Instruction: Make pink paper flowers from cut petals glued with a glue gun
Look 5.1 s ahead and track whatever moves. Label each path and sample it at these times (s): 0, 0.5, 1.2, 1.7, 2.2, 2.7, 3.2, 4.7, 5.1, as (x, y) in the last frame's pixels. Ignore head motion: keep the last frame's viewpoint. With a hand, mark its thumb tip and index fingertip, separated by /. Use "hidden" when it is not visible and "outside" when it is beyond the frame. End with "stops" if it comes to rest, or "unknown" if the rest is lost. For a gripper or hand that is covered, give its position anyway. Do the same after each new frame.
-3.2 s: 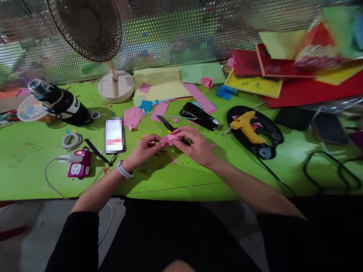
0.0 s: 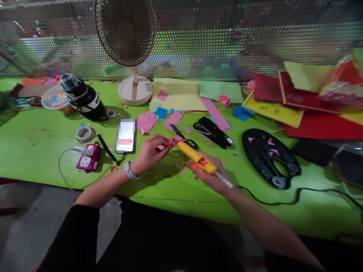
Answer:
yellow hot glue gun: (197, 158) (222, 162) (268, 155) stops
pink paper flower: (176, 140) (173, 139) (175, 138) (173, 138) (179, 146) (176, 136) (182, 144) (174, 136) (173, 135)
left hand: (173, 147)/(170, 149) (171, 143)/(167, 146) (171, 142)/(169, 141) (170, 142)/(168, 145) (174, 149)/(174, 147) (172, 146)/(169, 141) (179, 156)/(173, 145) (170, 144)/(166, 138) (168, 143)/(166, 137)
right hand: (185, 165)/(191, 166) (209, 169)/(216, 162) (232, 159)/(225, 156) (181, 159)/(180, 161) (185, 156)/(181, 157) (184, 158)/(181, 158) (182, 157)/(182, 156) (180, 152)/(177, 152) (178, 152)/(174, 153)

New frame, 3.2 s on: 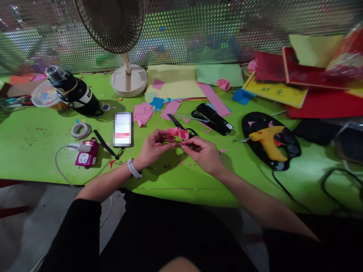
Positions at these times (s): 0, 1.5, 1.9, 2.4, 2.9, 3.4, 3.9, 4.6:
pink paper flower: (179, 134) (171, 127) (170, 125) (169, 125) (169, 124) (178, 134) (178, 131) (177, 130)
left hand: (176, 146)/(170, 136) (167, 135)/(163, 129) (165, 134)/(162, 128) (165, 133)/(163, 129) (164, 133)/(162, 129) (172, 140)/(172, 138) (171, 140)/(171, 136) (172, 141)/(171, 136)
right hand: (180, 147)/(180, 146) (178, 143)/(175, 142) (176, 143)/(172, 144) (173, 145)/(170, 145) (172, 143)/(171, 144) (176, 139)/(175, 137) (176, 140)/(173, 137) (179, 140)/(176, 136)

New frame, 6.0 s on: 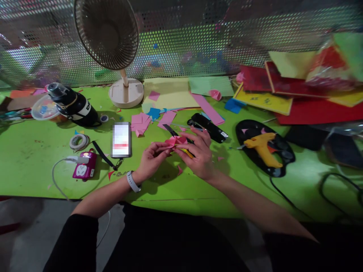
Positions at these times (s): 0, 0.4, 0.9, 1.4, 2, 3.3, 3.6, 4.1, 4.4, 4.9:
pink paper flower: (176, 141) (174, 142) (175, 145) (174, 147) (174, 147) (176, 145) (175, 146) (174, 140) (175, 135) (210, 89)
left hand: (170, 151)/(169, 147) (167, 148)/(168, 148) (170, 152)/(170, 151) (171, 154)/(171, 152) (171, 154)/(170, 153) (172, 155)/(172, 152) (172, 157)/(175, 153) (166, 150)/(167, 145) (165, 148)/(164, 140) (164, 148)/(164, 143)
right hand: (176, 149)/(175, 147) (180, 145)/(178, 143) (181, 146)/(181, 145) (180, 146)/(181, 146) (180, 147)/(180, 146) (182, 148)/(181, 140) (180, 148)/(179, 141) (186, 142)/(184, 136) (188, 139)/(185, 138) (216, 96)/(216, 94)

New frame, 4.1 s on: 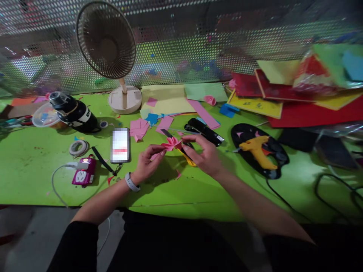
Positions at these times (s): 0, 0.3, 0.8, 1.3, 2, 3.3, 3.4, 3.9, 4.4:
pink paper flower: (172, 144) (173, 140) (206, 95) (201, 101) stops
small folded pink paper petal: (138, 138) (138, 138) (138, 138) (138, 138) (138, 138) (165, 150) (164, 148) (160, 144) (168, 151)
left hand: (165, 154)/(166, 149) (164, 152)/(163, 145) (163, 152)/(163, 147) (177, 176)/(182, 174) (178, 187)/(187, 185) (166, 151)/(164, 151) (165, 149)/(162, 150) (161, 144)/(159, 146) (168, 152)/(167, 153)
right hand: (184, 146)/(182, 141) (185, 143)/(183, 142) (211, 101)/(211, 100) (173, 132)/(171, 132) (179, 120)/(177, 120) (172, 145)/(169, 134) (180, 140)/(179, 135) (193, 149)/(191, 147) (188, 148)/(185, 139)

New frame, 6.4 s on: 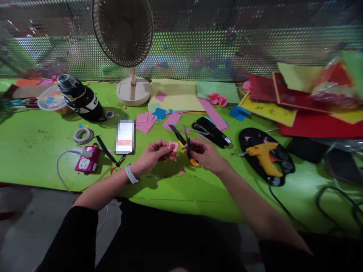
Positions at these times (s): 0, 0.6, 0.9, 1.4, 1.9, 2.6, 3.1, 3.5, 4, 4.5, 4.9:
black-handled scissors: (188, 147) (179, 155) (178, 154) (183, 152) (181, 156) (181, 155) stops
small folded pink paper petal: (174, 147) (172, 145) (172, 144) (164, 137) (167, 140) stops
left hand: (174, 147)/(172, 149) (173, 146)/(170, 147) (172, 146)/(170, 147) (165, 138)/(163, 139) (168, 141)/(166, 143) (170, 142)/(165, 145) (169, 141)/(166, 143) (170, 142)/(168, 145) (168, 140)/(167, 143) stops
right hand: (184, 153)/(185, 148) (185, 158)/(180, 154) (185, 156)/(179, 151) (178, 163)/(182, 157) (175, 167)/(181, 161) (176, 164)/(182, 161) (176, 162)/(183, 161) (176, 164)/(183, 160) (178, 163)/(184, 161) stops

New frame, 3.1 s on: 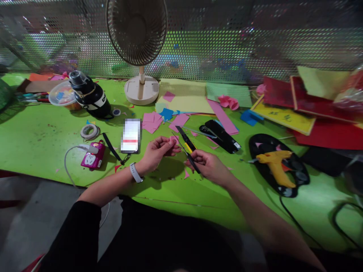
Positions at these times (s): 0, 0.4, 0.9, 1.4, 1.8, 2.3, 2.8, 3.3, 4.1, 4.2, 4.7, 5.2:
black-handled scissors: (189, 156) (189, 155) (190, 157) (191, 156) (191, 156) (197, 150) (206, 149) (207, 150) (205, 153) stops
small folded pink paper petal: (174, 141) (176, 143) (175, 142) (174, 143) (174, 142) (173, 141) (163, 137) (160, 146) hidden hidden hidden hidden
pink paper square: (152, 122) (152, 122) (152, 122) (152, 122) (152, 122) (152, 122) (152, 122) (152, 122) (152, 122) (156, 121) (161, 118) (162, 117)
left hand: (176, 142)/(173, 144) (178, 144)/(175, 146) (175, 141)/(173, 144) (175, 140)/(173, 143) (175, 140)/(172, 143) (173, 138)/(171, 141) (164, 136)/(164, 138) (165, 147)/(157, 145) (153, 129)/(155, 116) (151, 130)/(153, 119) (157, 123)/(157, 115) (160, 130)/(160, 128)
right hand: (183, 164)/(189, 163) (183, 166)/(189, 163) (184, 165)/(190, 164) (185, 165)/(191, 164) (186, 165)/(192, 165) (193, 157)/(196, 158) (208, 154)/(213, 157) (209, 157)/(215, 160) stops

